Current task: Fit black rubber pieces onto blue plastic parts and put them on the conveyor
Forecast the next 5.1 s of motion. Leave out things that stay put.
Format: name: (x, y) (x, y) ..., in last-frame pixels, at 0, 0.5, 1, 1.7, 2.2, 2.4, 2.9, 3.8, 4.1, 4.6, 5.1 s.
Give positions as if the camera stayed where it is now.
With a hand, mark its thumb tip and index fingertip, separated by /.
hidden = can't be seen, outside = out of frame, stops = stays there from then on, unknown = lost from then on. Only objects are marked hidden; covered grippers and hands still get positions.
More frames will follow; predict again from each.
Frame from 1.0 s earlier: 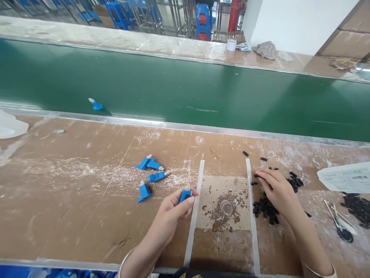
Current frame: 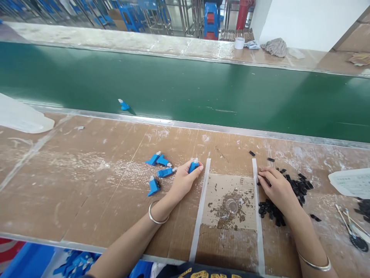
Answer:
blue plastic part with white tip: (194, 166) (194, 166) (194, 165) (196, 167) (189, 163) (187, 162) (181, 169) stops
blue plastic part with white tip: (124, 106) (124, 106) (124, 106) (124, 106) (124, 106) (124, 106) (124, 106) (226, 201) (222, 206) (219, 204) (216, 191)
small black rubber piece: hidden hidden hidden hidden (237, 210) (235, 210) (229, 211) (249, 188) (237, 198) (233, 200) hidden
left hand: (202, 166)/(200, 172) (203, 166)/(203, 166) (202, 165)/(202, 168) (203, 167)/(202, 171) (192, 161)/(192, 163) (186, 161)/(184, 165) (167, 137)/(163, 130) (230, 197)/(235, 193) (227, 198)/(237, 198) (227, 198)/(236, 198) (220, 183)/(229, 175)
right hand: (261, 176)/(258, 176) (261, 177)/(257, 173) (261, 176)/(256, 174) (262, 178)/(256, 172) (242, 216)/(234, 203) (238, 215)/(230, 202) (239, 214)/(226, 205) (253, 193)/(252, 188) (242, 203)/(240, 201) (237, 204)/(231, 201) (230, 207)/(221, 190)

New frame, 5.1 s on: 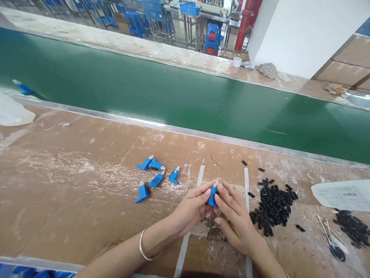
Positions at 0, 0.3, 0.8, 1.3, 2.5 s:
blue plastic part with white tip: (213, 197) (193, 177) stops
left hand: (214, 191)/(222, 183) (199, 175)/(202, 169) (200, 179)/(201, 174) stops
right hand: (222, 216)/(215, 198) (264, 184)/(258, 177) (261, 186)/(255, 182) (258, 184)/(255, 181) (254, 184)/(249, 182)

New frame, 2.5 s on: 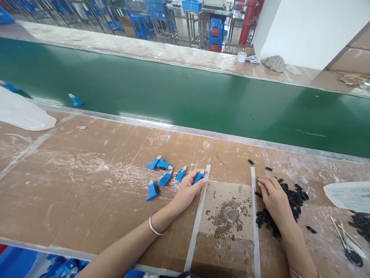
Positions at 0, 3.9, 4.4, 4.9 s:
blue plastic part with white tip: (199, 178) hidden (175, 184) (175, 184)
left hand: (207, 179)/(207, 174) (183, 189)/(192, 182) (191, 196)/(199, 190) (190, 198)/(198, 192)

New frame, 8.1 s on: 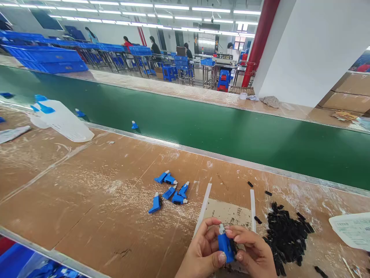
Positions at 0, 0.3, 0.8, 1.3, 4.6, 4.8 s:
blue plastic part with white tip: (225, 246) (222, 246) (219, 239) (196, 235) (180, 212) (180, 212)
blue plastic part with white tip: (135, 126) (135, 126) (135, 126) (135, 126) (135, 126) (175, 135)
left hand: (224, 260)/(221, 225) (224, 257)/(219, 226) (219, 247)/(217, 221) (201, 235)/(200, 221) (132, 140)/(155, 145) (178, 136)/(177, 133)
right hand: (239, 255)/(236, 245) (232, 253)/(229, 242) (221, 261)/(216, 239) (272, 243)/(268, 225) (230, 248)/(220, 233) (233, 247)/(224, 233)

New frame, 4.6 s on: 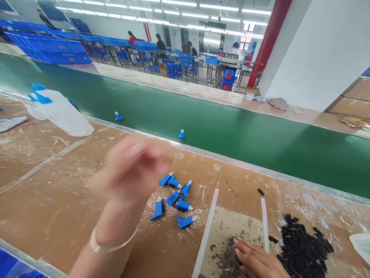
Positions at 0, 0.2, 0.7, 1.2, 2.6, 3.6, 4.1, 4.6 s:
blue plastic part with white tip: (182, 135) (183, 134) (194, 137) (248, 222) (258, 257) (246, 234) (231, 207) (217, 192)
small black rubber piece: hidden (242, 259) (276, 227) (279, 237) (268, 261) hidden hidden hidden
left hand: (139, 138)/(163, 145) (186, 135)/(184, 132) (198, 135)/(196, 134) (248, 225)/(247, 202) (266, 262)/(255, 239) (263, 247)/(260, 235) (243, 212)/(238, 206) (214, 207)/(224, 197)
right hand: (242, 266)/(233, 250) (246, 266)/(238, 251) (287, 240)/(274, 220) (287, 252)/(282, 235) (273, 273)/(264, 256) outside/(245, 242) (282, 216)/(275, 210) (252, 189)/(254, 186)

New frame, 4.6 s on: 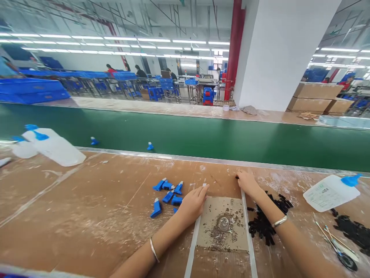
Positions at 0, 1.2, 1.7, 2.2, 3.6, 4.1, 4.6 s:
blue plastic part with white tip: (204, 186) (173, 181) (172, 183) (175, 183) (175, 186) stops
blue plastic part with white tip: (150, 147) (150, 147) (150, 147) (150, 147) (150, 147) (196, 146) (217, 223)
small black rubber piece: (237, 177) hidden hidden hidden hidden (224, 219) (237, 215)
left hand: (202, 197)/(209, 188) (172, 187)/(177, 182) (174, 186)/(177, 182) (177, 186)/(178, 183) (182, 154)/(179, 151) (199, 155)/(201, 152) (221, 240)/(222, 230)
right hand: (233, 179)/(234, 176) (239, 193)/(240, 194) (236, 191)/(235, 189) (234, 193)/(229, 192) unknown

